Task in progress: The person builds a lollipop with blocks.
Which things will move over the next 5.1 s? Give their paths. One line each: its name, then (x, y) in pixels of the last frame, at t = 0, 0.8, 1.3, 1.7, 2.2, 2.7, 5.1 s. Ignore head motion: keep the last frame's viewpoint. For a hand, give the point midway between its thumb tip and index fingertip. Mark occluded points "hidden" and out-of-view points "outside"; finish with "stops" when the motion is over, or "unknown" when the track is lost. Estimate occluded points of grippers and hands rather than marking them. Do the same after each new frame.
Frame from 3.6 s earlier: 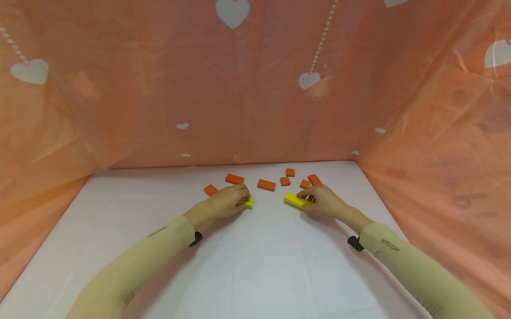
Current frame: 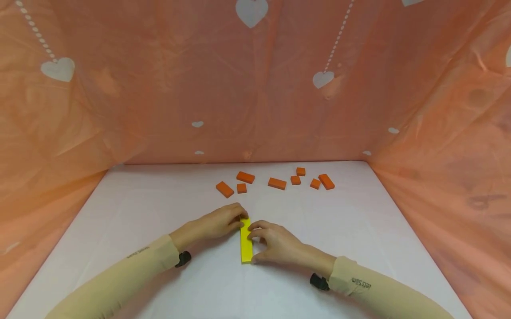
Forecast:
orange rectangular block: (277, 183) (277, 183) (277, 183) (277, 183) (276, 183) (276, 184) (245, 215)
left hand: (242, 223) (239, 222) (242, 246) unknown
right hand: (246, 251) (252, 237) (278, 188) (276, 186) (276, 185) (276, 185) (245, 215)

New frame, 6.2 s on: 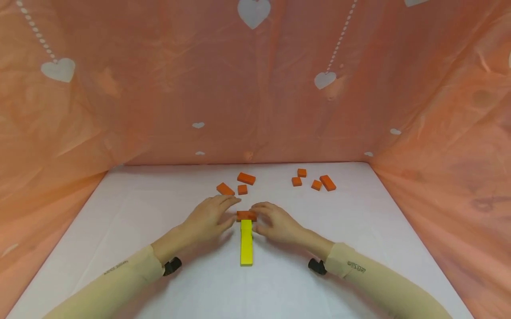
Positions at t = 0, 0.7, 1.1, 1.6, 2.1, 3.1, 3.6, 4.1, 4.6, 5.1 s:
small orange square block: (243, 190) (243, 190) (243, 189) (243, 189) (243, 190) (242, 203) stops
left hand: (236, 211) (236, 192) (238, 192) (239, 193) (240, 193) (238, 206) (238, 207) stops
right hand: (248, 221) (244, 234) stops

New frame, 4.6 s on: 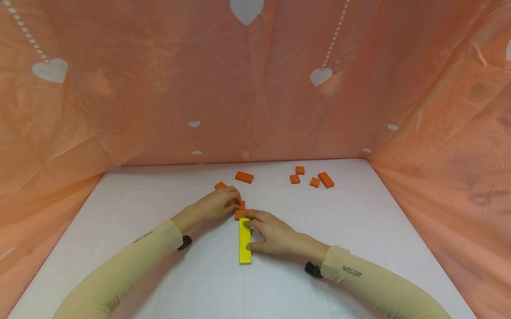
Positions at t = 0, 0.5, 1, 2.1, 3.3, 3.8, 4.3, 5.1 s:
small orange square block: (295, 179) (295, 179) (295, 179) (294, 181) (255, 197) (251, 203) stops
left hand: (237, 207) (236, 210) (242, 229) (243, 236) unknown
right hand: (242, 236) (255, 214) (291, 181) (290, 183) (251, 197) (247, 202) stops

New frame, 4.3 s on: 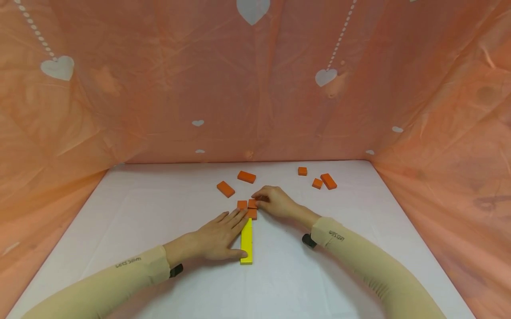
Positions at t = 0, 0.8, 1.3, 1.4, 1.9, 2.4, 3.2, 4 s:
right hand: (250, 201) (249, 203) (249, 203) (249, 203) (249, 202) (254, 203) (243, 230) (244, 231)

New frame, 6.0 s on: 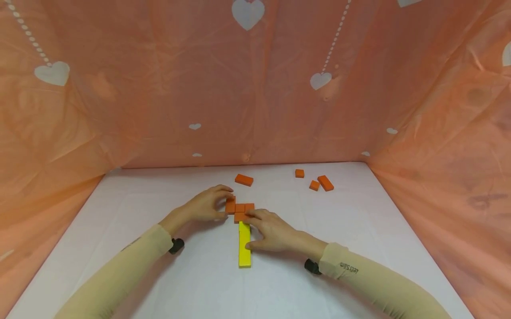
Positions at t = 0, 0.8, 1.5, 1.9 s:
left hand: (228, 207) (239, 229) unknown
right hand: (241, 234) (256, 188) (243, 180) (242, 182)

